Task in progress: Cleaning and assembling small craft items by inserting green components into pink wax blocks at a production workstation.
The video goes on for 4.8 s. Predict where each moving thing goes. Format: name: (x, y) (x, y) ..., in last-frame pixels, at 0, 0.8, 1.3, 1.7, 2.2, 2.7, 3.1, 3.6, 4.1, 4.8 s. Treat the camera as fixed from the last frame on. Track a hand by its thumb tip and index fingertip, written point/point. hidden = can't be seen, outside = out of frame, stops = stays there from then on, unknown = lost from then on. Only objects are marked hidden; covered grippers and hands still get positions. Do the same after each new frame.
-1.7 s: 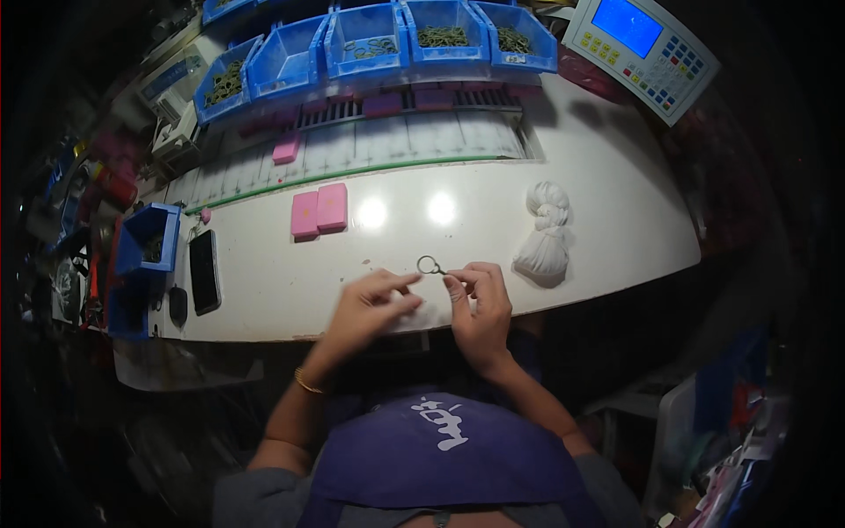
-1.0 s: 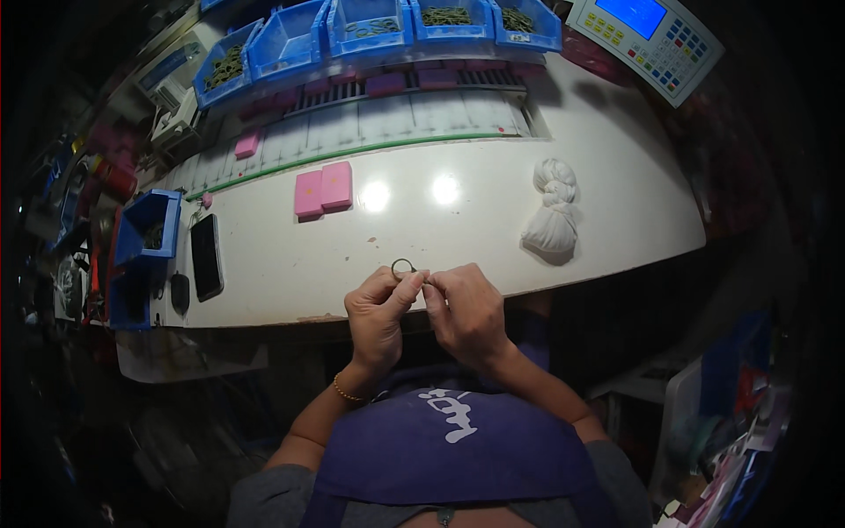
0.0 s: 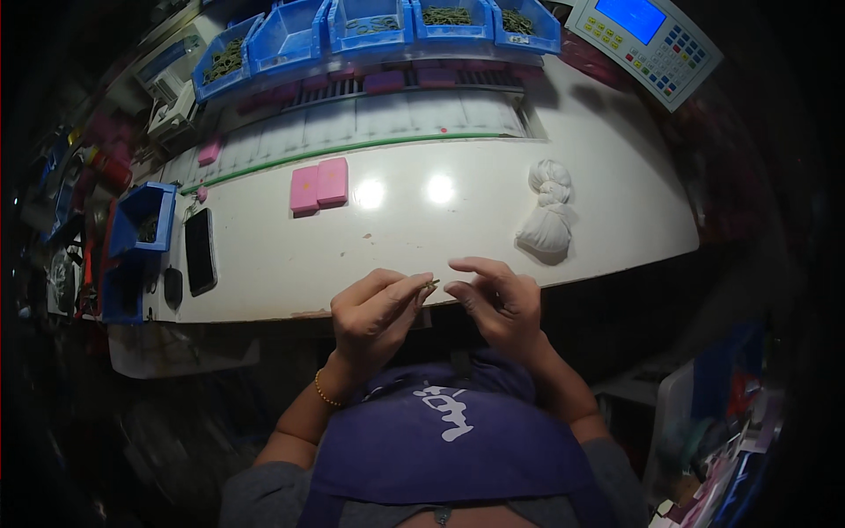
right hand: (455, 288)/(458, 264) (451, 289)/(451, 275) (449, 287)/(448, 274) stops

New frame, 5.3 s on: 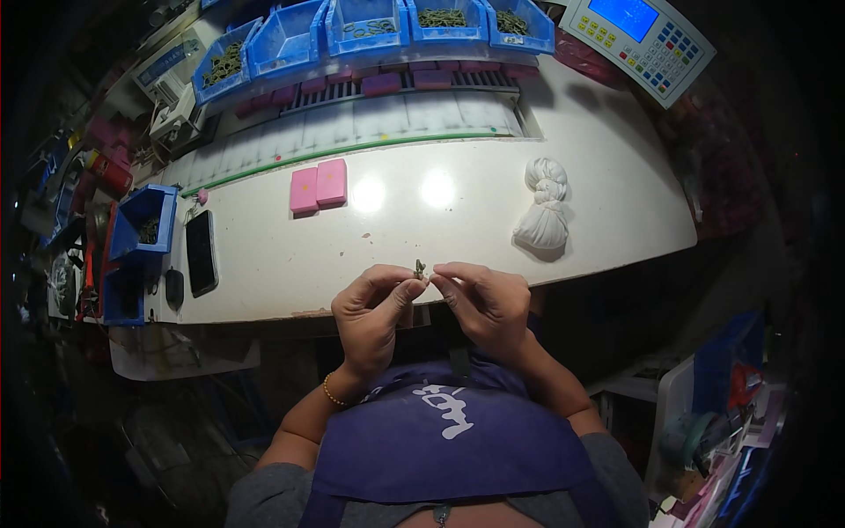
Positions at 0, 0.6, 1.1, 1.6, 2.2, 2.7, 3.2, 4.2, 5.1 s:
green wax ring: (420, 271) (417, 259) (433, 140) hidden hidden hidden hidden hidden hidden
pink rubber mold: (331, 182) (331, 182) (329, 179) (350, 183) (401, 224) (384, 225) (367, 244) (418, 292) (386, 244)
green wax ring: hidden hidden hidden hidden hidden (407, 237) (383, 266) (424, 231) (423, 250)
left hand: (416, 285)/(414, 276) (409, 265)/(408, 268) (368, 199)/(338, 167) (364, 199)/(335, 177) (413, 247)/(400, 210) (356, 224)/(362, 198) (319, 199)/(370, 198) (433, 245)/(439, 246) (407, 255)/(413, 239)
right hand: (438, 279)/(441, 267) (425, 275)/(418, 264) (445, 154)/(447, 158) (406, 48)/(416, 59) (405, 218)/(395, 206) (440, 230)/(431, 207) (408, 287)/(400, 267) (443, 248)/(447, 260) (424, 309)/(431, 302)

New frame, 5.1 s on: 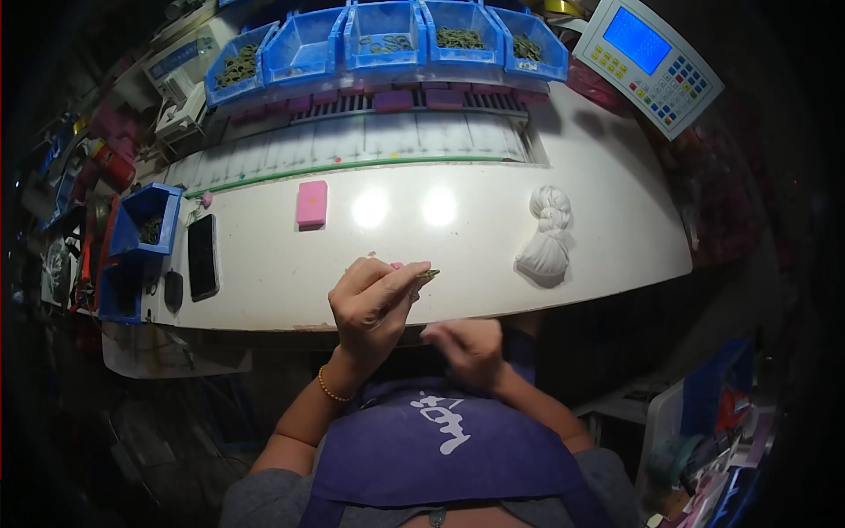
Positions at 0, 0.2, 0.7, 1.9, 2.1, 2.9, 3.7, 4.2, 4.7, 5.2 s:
pink rubber mold: (397, 271) (416, 273) hidden (397, 219) (397, 181) (369, 292) (408, 220) (429, 249) (432, 263) (406, 269)
green wax ring: (429, 275) (436, 279) (442, 261) hidden hidden hidden hidden hidden hidden hidden
white knotted cloth powder bag: (547, 238) (547, 238) (547, 238) (547, 238) (547, 238) (424, 253) (526, 234) (520, 250) stops
left hand: (412, 278)/(421, 263) (419, 284)/(429, 268) (417, 273)/(412, 264) (383, 294)/(372, 254) (334, 244)/(366, 224) (365, 231)/(410, 251) (392, 234)/(387, 220) (365, 224)/(410, 232) (389, 259)/(420, 264) (414, 289)/(406, 266)
right hand: (425, 331)/(432, 324) (447, 290)/(453, 262) (450, 266)/(453, 250) (388, 280)/(377, 251) (385, 301)/(393, 249) (444, 285)/(414, 262) (487, 272)/(476, 252) (412, 320)/(430, 229) (420, 288)/(428, 231) (425, 291)/(422, 261)

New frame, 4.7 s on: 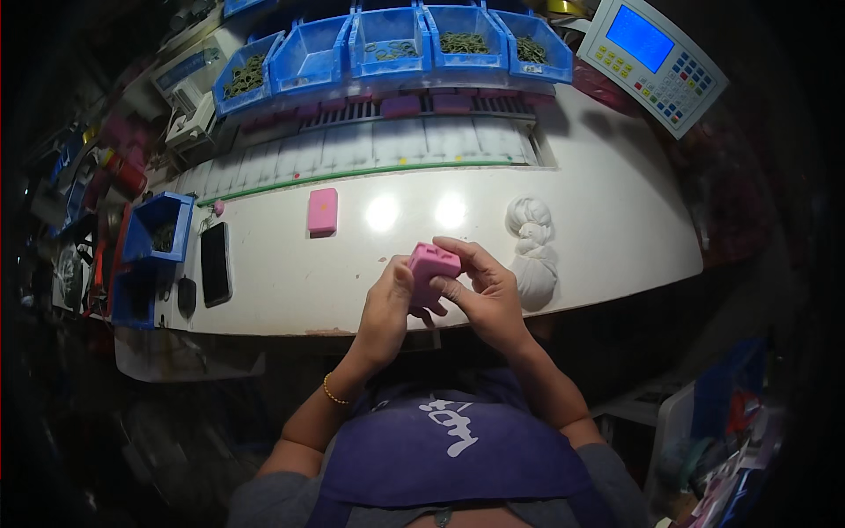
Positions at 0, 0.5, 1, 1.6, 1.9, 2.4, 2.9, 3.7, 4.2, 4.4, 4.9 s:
pink rubber mold: (432, 273) (409, 278) (301, 249) (225, 164) (225, 164) (225, 164) (225, 164) (225, 164) (225, 164) (225, 164) hidden
white knotted cloth powder bag: (532, 253) (532, 253) (532, 253) (532, 253) (532, 253) (532, 253) (532, 253) (532, 253) (459, 286) (454, 293) (440, 334)
pink rubber mold with yellow mark: (322, 211) (322, 211) (322, 211) (330, 207) (419, 264) (436, 285) (398, 299) (410, 297) (420, 307) (416, 320) (416, 288)
green wax ring: hidden hidden hidden hidden hidden (411, 286) (390, 274) (448, 258) (459, 256) stops
left hand: (401, 264)/(432, 268) (426, 293)/(418, 271) (340, 267)/(324, 239) (354, 207)/(320, 199) (420, 277)/(414, 241) (429, 302)/(416, 264) (362, 244)/(415, 254) (381, 239)/(425, 250) (394, 244)/(434, 254) (396, 256)/(437, 271) (381, 262)/(419, 268)
right hand: (432, 292)/(439, 236) (437, 295)/(434, 265) (436, 291)/(431, 279) (442, 285)/(438, 267) (449, 275)/(437, 250) (473, 270)/(445, 257) (411, 353)/(428, 280) (469, 255)/(475, 234) (473, 321)/(453, 305) (464, 330)/(442, 314) (465, 372)/(432, 352)

